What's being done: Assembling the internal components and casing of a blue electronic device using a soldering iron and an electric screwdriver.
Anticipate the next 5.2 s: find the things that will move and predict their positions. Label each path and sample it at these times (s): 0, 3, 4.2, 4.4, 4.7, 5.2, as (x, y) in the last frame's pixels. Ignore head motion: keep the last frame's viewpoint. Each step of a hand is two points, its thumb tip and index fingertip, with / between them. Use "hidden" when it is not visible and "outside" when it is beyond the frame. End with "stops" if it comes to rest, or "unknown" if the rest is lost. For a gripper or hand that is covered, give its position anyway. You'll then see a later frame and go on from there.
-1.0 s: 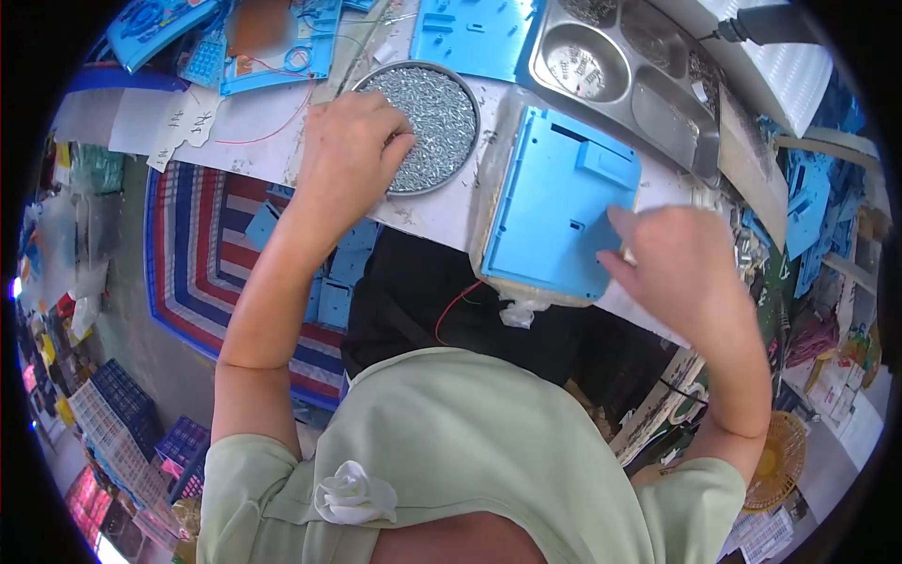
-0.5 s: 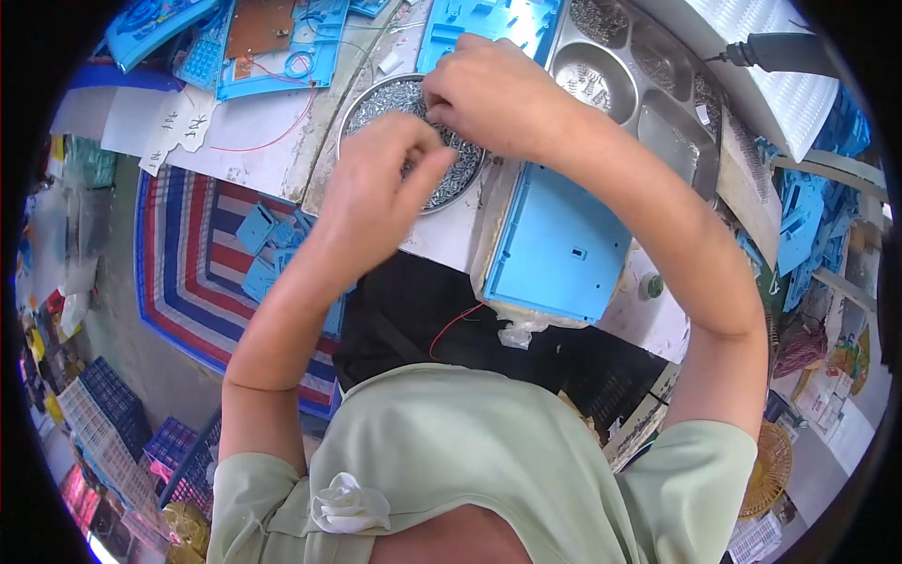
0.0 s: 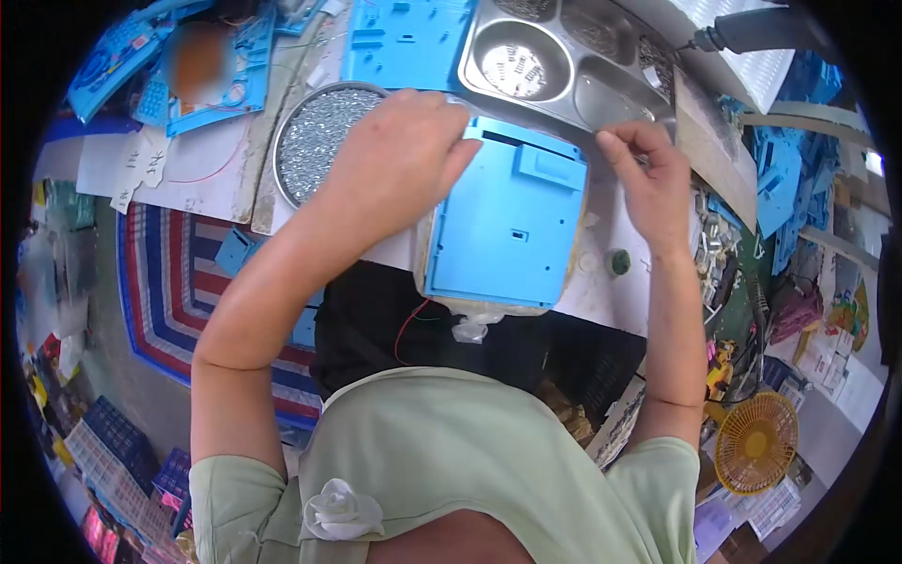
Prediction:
gray electric screwdriver: (761, 30) (760, 290) (738, 366) (715, 389) (709, 390) (702, 390)
left hand: (473, 147)/(449, 138) (480, 253)/(488, 237) (469, 246)/(457, 246) (489, 251)/(481, 243) (499, 256)/(495, 246) (500, 254)/(495, 244)
right hand: (600, 136)/(600, 132) (762, 325)/(747, 219) (704, 405)/(715, 339) (649, 400)/(666, 348) (624, 379)/(642, 337) (615, 382)/(636, 341)

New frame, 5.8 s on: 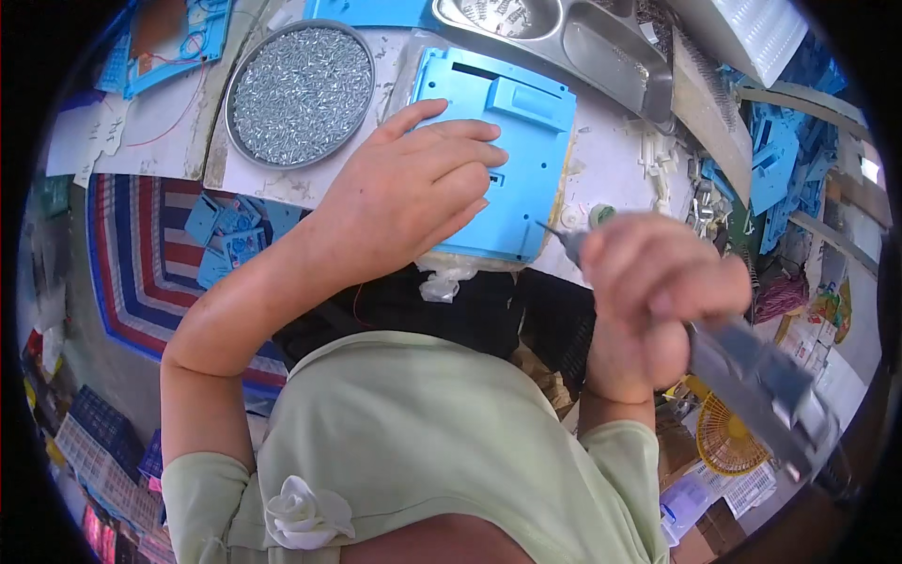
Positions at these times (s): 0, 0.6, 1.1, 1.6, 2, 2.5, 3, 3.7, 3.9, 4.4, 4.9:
gray electric screwdriver: (719, 352) (727, 259) (745, 106) (794, 217) (766, 181) outside outside outside (627, 11) (604, 171) (566, 276)
left hand: (473, 199)/(472, 185) (468, 210)/(475, 190) (463, 216)/(470, 201) (458, 187)/(470, 172) (444, 180)/(434, 165) (312, 94)/(307, 91) (339, 128)/(325, 120) (395, 140)/(393, 123) (405, 155)/(394, 139) (313, 110)/(306, 107) (388, 214)/(382, 198)
right hand: (596, 316)/(635, 301) (601, 196)/(632, 196) (639, 45)/(647, 60) (780, 312)/(752, 178) (748, 250)/(706, 117) outside outside outside (593, 41)/outside (380, 192)/(429, 139) (383, 255)/(414, 157)

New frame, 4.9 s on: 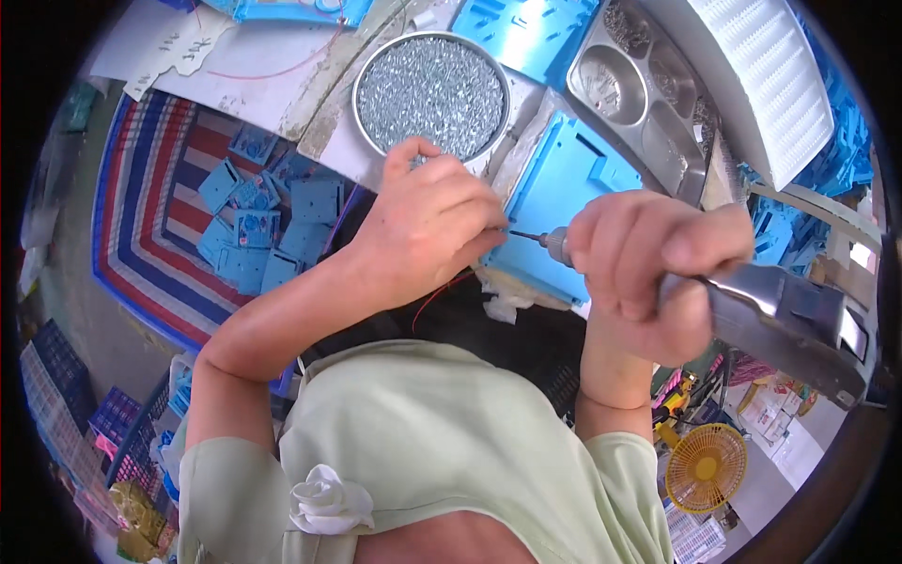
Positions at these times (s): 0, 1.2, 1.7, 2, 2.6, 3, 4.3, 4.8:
closed blue device casing: (560, 209) (560, 209) (560, 209) (552, 214) (239, 244) (213, 281) hidden hidden
gray electric screwdriver: (726, 303) (742, 321) (716, 343) (763, 343) (781, 295) (785, 299) (832, 164) (832, 164)
left hand: (484, 236)/(494, 221) (554, 241)/(589, 227) (547, 241)/(585, 227) (578, 170)/(605, 148) (234, 252)/(230, 260) unknown
right hand: (652, 280)/(643, 228) (728, 289)/(734, 275) (695, 295)/(695, 286) (761, 328)/(758, 301) (779, 277)/(770, 247) (776, 290)/(772, 246) (604, 204)/(616, 207) (567, 328)/(577, 309)

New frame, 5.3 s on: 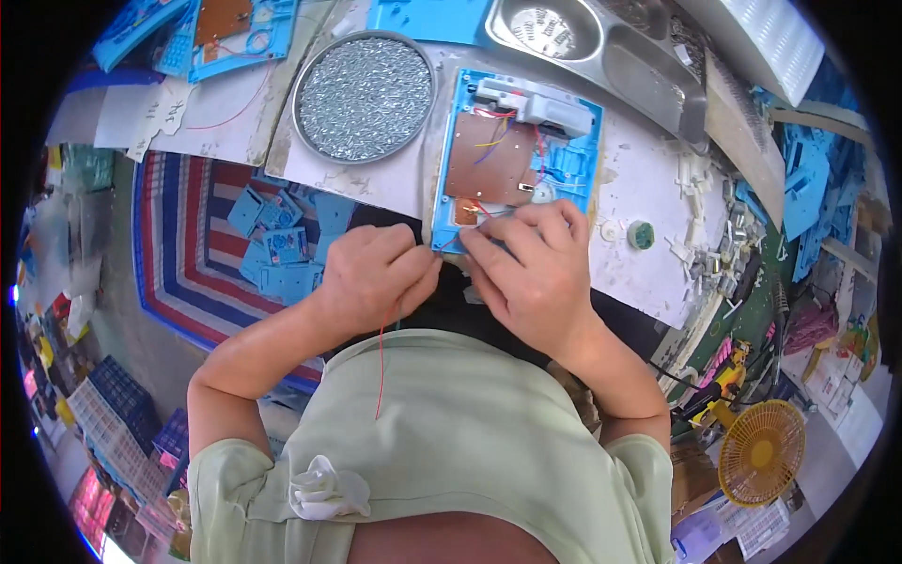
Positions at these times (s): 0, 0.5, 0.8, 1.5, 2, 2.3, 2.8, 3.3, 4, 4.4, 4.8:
white plastic latch piece: hidden hidden hidden hidden hidden hidden hidden hidden (634, 282) (578, 292) (580, 297)
small metal spring: hidden hidden hidden hidden hidden hidden hidden hidden (587, 263) (529, 277) (543, 282)
left hand: (434, 263)/(419, 267) (434, 266)/(434, 250) (434, 262)/(442, 246) (431, 260)/(440, 246) (429, 255)/(440, 239) (427, 256)/(440, 240) (422, 259)/(439, 242) (538, 125)/(553, 111) (557, 253)/(579, 244) (507, 273)/(527, 272) (529, 272)/(548, 275)
right hand: (477, 261)/(476, 234) (493, 274)/(498, 245) (754, 16)/(752, 10) unknown

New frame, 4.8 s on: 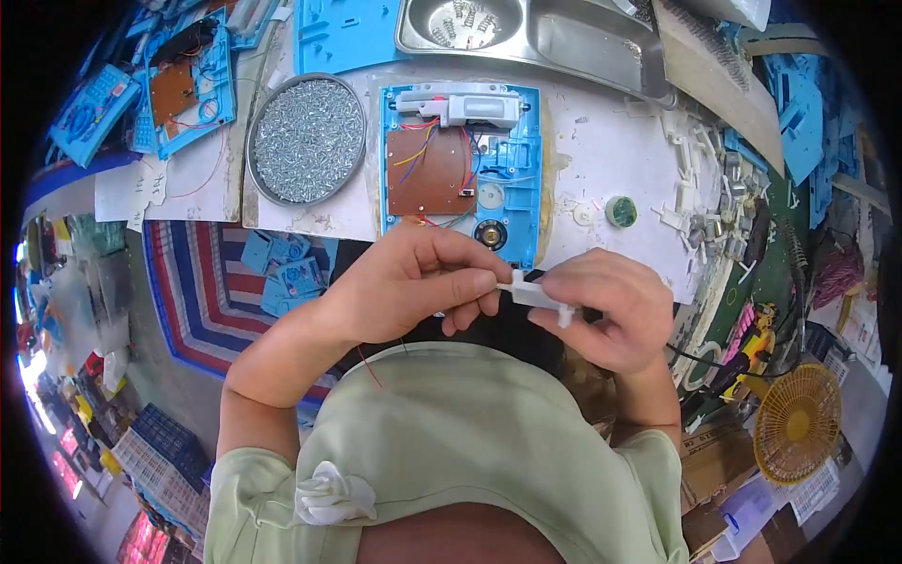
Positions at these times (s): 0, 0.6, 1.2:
white plastic latch piece: (541, 296) (591, 291) (530, 201)
small metal spring: (503, 286) (543, 296) (494, 195)
left hand: (485, 279)/(509, 277) (508, 200)/(498, 191) (454, 194)/(458, 181)
right hand: (531, 310)/(545, 278) (584, 307)/(586, 268) (539, 218)/(543, 191)

